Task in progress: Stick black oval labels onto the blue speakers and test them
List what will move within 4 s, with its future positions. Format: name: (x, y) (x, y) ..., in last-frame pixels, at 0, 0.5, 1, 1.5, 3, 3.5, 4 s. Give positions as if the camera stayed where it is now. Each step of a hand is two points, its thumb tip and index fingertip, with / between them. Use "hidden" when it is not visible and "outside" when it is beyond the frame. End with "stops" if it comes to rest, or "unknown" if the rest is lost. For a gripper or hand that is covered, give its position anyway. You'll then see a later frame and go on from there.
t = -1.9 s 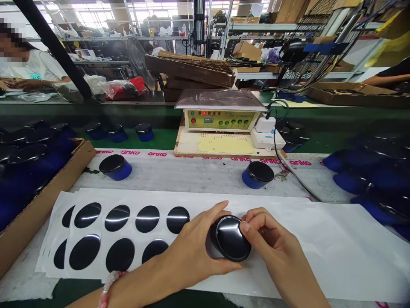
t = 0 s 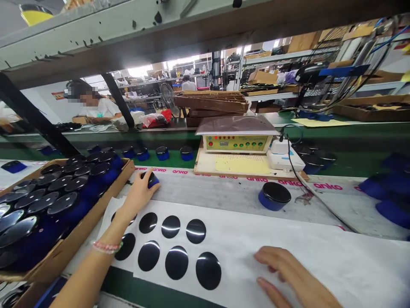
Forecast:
blue speaker with black top: (152, 180) (201, 217) (251, 253) (250, 253) (250, 254) (195, 151) (188, 149)
black oval label: (208, 270) (202, 277) (294, 272) (257, 257) (252, 256) hidden hidden
left hand: (162, 179)/(157, 168) (208, 219)/(201, 194) (256, 285)/(251, 216) (258, 293)/(246, 217) (249, 277)/(251, 221) (201, 156)/(197, 144) (248, 174)/(249, 158)

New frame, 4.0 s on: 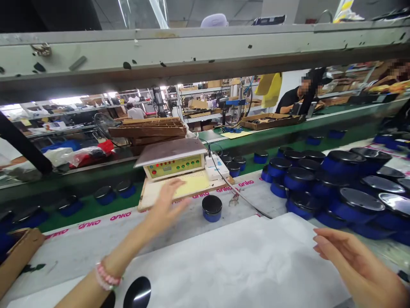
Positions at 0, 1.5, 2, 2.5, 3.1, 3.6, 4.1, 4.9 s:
blue speaker with black top: (212, 208) (182, 206) (196, 202) (200, 205) stops
blue speaker with black top: hidden (235, 166) (279, 152) (396, 182) (387, 179) (387, 179) hidden hidden
blue speaker with black top: hidden hidden (254, 158) (254, 158) (254, 158) (275, 159) (305, 161) hidden
left hand: (184, 196)/(182, 180) (195, 213)/(194, 187) (199, 205)/(200, 195) (198, 203)/(191, 181) (241, 155)/(238, 150) (234, 157)/(231, 155) (236, 157)/(234, 154) (228, 180)/(223, 170)
right hand: (313, 239)/(312, 234) (230, 164)/(231, 160) (267, 165)/(277, 142) (378, 183)/(393, 166) (369, 159)/(370, 131) (245, 159)/(244, 155) (316, 168)/(291, 154) unknown

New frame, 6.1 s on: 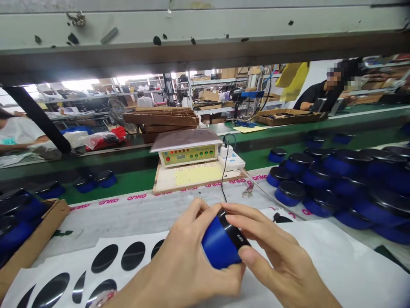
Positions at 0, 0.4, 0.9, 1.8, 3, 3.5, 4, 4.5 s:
left hand: (229, 259)/(239, 224) (223, 250)/(228, 206) (214, 246)/(225, 206) (222, 254)/(228, 208) (221, 256)/(225, 211) (221, 255)/(224, 211) (221, 255)/(225, 210) (220, 255)/(225, 213)
right hand: (238, 248)/(226, 221) (246, 236)/(230, 205) (237, 243)/(230, 215) (237, 245)/(225, 214) (235, 244)/(221, 215) stops

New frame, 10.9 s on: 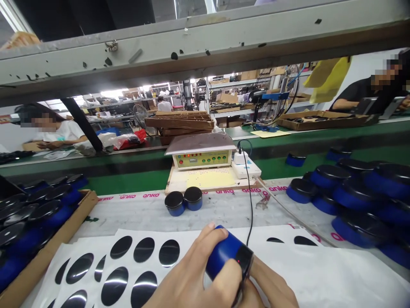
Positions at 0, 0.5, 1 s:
blue speaker with black top: (229, 259) (236, 277) (229, 250)
left hand: (221, 270)/(234, 280) (239, 296)/(244, 249) (217, 250)/(228, 221)

